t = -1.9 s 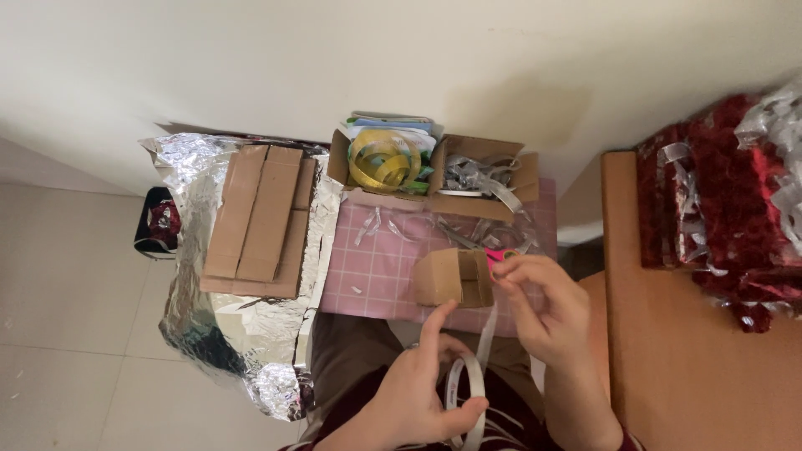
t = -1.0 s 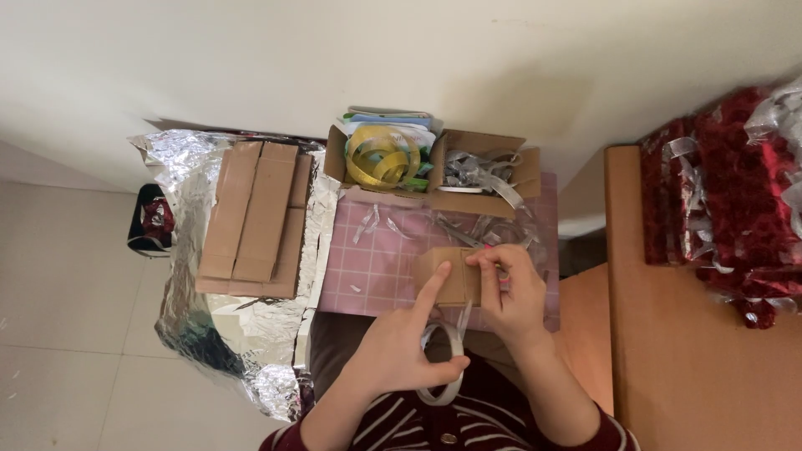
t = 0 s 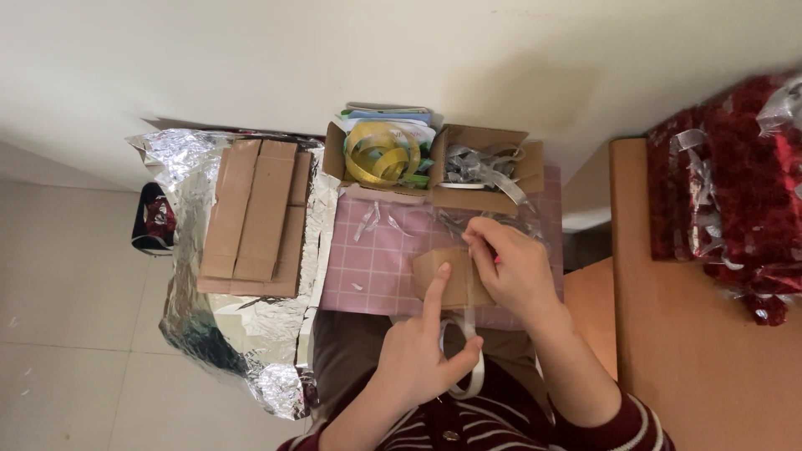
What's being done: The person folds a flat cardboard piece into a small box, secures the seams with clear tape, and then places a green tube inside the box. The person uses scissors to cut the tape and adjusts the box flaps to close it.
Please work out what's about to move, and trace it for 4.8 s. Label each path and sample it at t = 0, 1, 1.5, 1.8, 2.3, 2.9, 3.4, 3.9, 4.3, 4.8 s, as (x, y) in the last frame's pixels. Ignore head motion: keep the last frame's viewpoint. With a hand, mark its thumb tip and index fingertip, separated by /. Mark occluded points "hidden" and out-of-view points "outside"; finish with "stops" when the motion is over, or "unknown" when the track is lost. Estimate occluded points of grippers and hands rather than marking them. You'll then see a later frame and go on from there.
roll of clear tape: (462, 360) (464, 356) (466, 359) (465, 356) (466, 360) (465, 359) (466, 358) (463, 353) (461, 353) (450, 347)
left hand: (479, 338)/(445, 265) (478, 336)/(444, 266) (478, 337)/(441, 269) (476, 336)/(439, 268) (476, 337)/(436, 269) (475, 339)/(434, 271) (475, 340)/(436, 270) (473, 333)/(437, 266) (465, 333)/(437, 268) (455, 311)/(421, 261)
right hand: (473, 237)/(471, 241) (465, 235)/(464, 239) (461, 245)/(454, 234) (453, 234)/(454, 224) (474, 252)/(456, 238) (458, 279)/(446, 244) (463, 303)/(446, 248) (468, 267)/(451, 244) (455, 296)/(450, 248) (448, 310)/(443, 269)

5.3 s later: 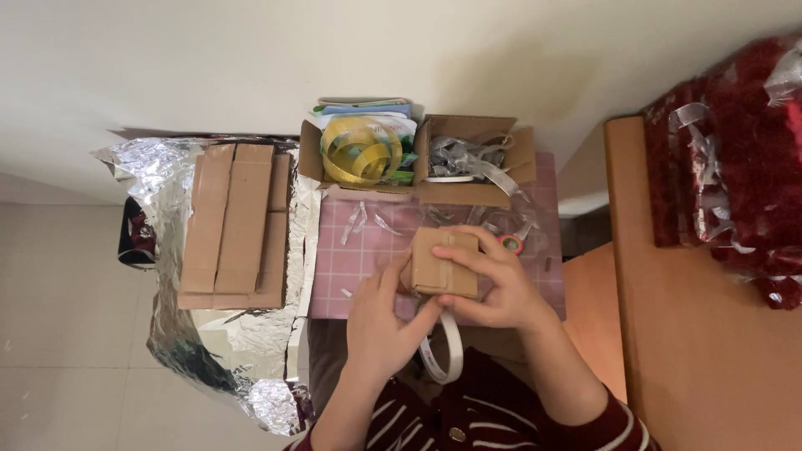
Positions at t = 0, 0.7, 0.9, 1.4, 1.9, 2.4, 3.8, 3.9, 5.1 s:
tall narrow cardboard box: (445, 263) (427, 296) (422, 294) stops
roll of clear tape: (440, 343) (419, 298) (419, 291) (422, 269) (433, 259) (436, 254) (451, 256) (436, 252) (423, 251)
pink-handled scissors: (499, 239) (499, 239) (499, 239) (499, 239) (499, 239) (499, 239) (508, 253) (507, 254) (462, 264)
left hand: (442, 300)/(412, 253) (438, 339)/(409, 260) (447, 340)/(405, 252) (424, 305)/(410, 313) (436, 299)/(427, 285) (433, 299)/(423, 283) (423, 289)/(428, 279) (417, 289)/(418, 277) (418, 287)/(412, 278)
right hand: (440, 300)/(437, 251) (431, 245)/(429, 230) (426, 244)/(428, 231) (448, 235)/(436, 233) (435, 240)/(437, 236) (461, 242)/(450, 229) (509, 278)/(511, 267) (506, 285)/(505, 264) (474, 276)/(457, 268)

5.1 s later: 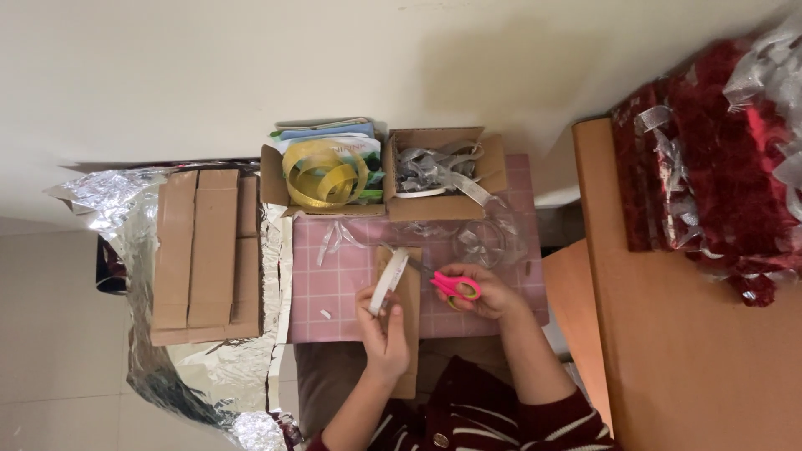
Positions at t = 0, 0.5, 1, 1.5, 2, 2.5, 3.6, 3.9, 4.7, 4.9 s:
tall narrow cardboard box: (401, 313) (401, 313) (401, 313) (401, 313) (389, 321) (400, 321) (400, 292) (415, 291) (436, 300) (425, 298)
roll of clear tape: (388, 282) (364, 278) (332, 282) (315, 286) (312, 283) stops
pink-handled scissors: (439, 279) (447, 288) (370, 325) (325, 291) (323, 304) stops
left hand: (394, 308)/(387, 299) (369, 304)/(361, 300) (325, 306)/(324, 303) (307, 312)/(285, 302) (323, 316)/(277, 309) (389, 317)/(357, 280) (379, 349)/(361, 316) (397, 334)/(396, 316) (424, 343)/(389, 284) (410, 331)/(387, 282)
right hand: (453, 288)/(436, 280) (456, 314)/(448, 294) (368, 344)/(371, 313) (329, 324)/(328, 308) (376, 281)/(387, 248) (388, 279)/(394, 262) (409, 329)/(418, 316) (423, 323)/(411, 318) (443, 348)/(440, 281) (426, 306)/(419, 265)

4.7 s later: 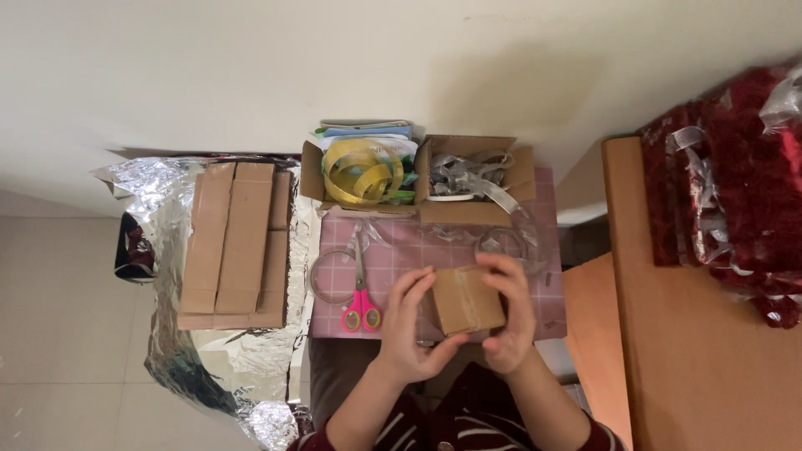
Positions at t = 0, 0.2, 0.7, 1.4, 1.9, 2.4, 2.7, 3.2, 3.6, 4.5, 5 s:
tall narrow cardboard box: (469, 299) (458, 296) (459, 297) (460, 298) (449, 286) (437, 317) (418, 353) (411, 355) (419, 341) (440, 303) (440, 286)
left hand: (463, 336)/(431, 277) (453, 322)/(431, 275) (445, 300)/(441, 265) (467, 323)/(440, 267) (466, 331)/(406, 257) (438, 298)/(406, 258) (406, 308)/(384, 264) (400, 303)/(399, 289) (384, 286)/(393, 284) (387, 288)/(400, 270) (416, 305)/(394, 255)
right hand: (487, 339)/(483, 277) (468, 300)/(462, 261) (470, 297)/(466, 264) (469, 299)/(454, 268) (456, 301)/(453, 264) (484, 318)/(476, 263) (444, 325)/(444, 310) (423, 342)/(415, 321) (425, 340)/(431, 301) (451, 337)/(438, 269) (453, 326)/(462, 246)

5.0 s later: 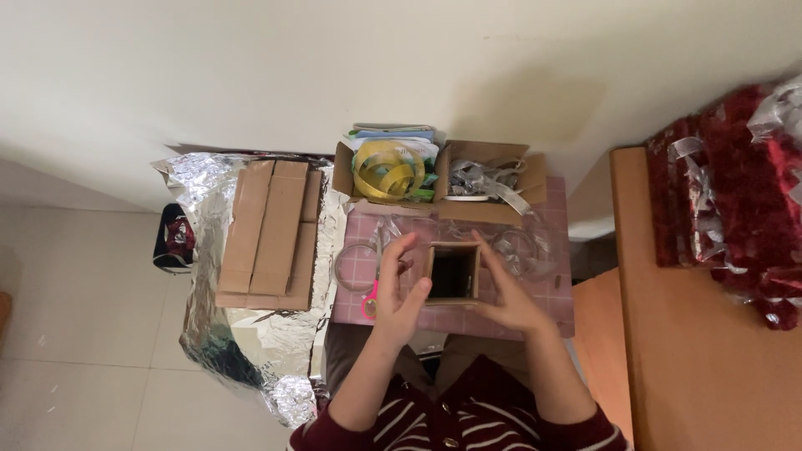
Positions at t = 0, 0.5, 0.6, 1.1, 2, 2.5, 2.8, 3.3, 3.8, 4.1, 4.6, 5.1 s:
left hand: (430, 278)/(413, 235) (443, 275)/(450, 253) (441, 274)/(448, 254) (439, 275)/(448, 259) (431, 276)/(452, 254) (427, 272)/(449, 251) (425, 272)/(447, 255) (425, 273)/(444, 258) (430, 276)/(446, 259) (420, 274)/(443, 257) (408, 278)/(424, 259) (412, 277)/(424, 251)
right hand: (462, 306)/(473, 235) (469, 256)/(467, 219) (467, 262)/(472, 230) (492, 303)/(472, 279) (485, 299)/(469, 295) (509, 285)/(489, 289) (512, 280)/(489, 292) (511, 288)/(489, 291) (492, 306)/(479, 281) (494, 300)/(479, 284) (495, 300)/(470, 295) (497, 295)/(470, 291)

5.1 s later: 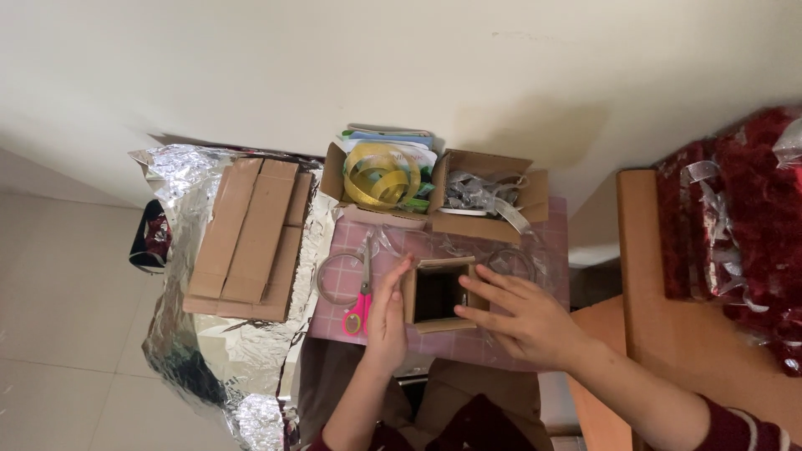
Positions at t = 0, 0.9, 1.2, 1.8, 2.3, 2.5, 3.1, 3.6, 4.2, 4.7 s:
left hand: (393, 292)/(409, 264) (408, 287)/(390, 313) (406, 287)/(405, 302) (391, 286)/(394, 277) (440, 302)/(444, 271) (444, 315)/(446, 269) (462, 331)/(449, 258) (464, 333)/(450, 256) (457, 331)/(433, 255) (457, 335)/(430, 268)
right hand: (486, 318)/(457, 312) (487, 316)/(456, 311) (487, 316)/(457, 310) (487, 316)/(456, 310) (486, 319)/(456, 312) (494, 315)/(456, 312) (482, 331)/(463, 298) (465, 323)/(455, 265) (449, 324)/(441, 260) (450, 327)/(440, 267)

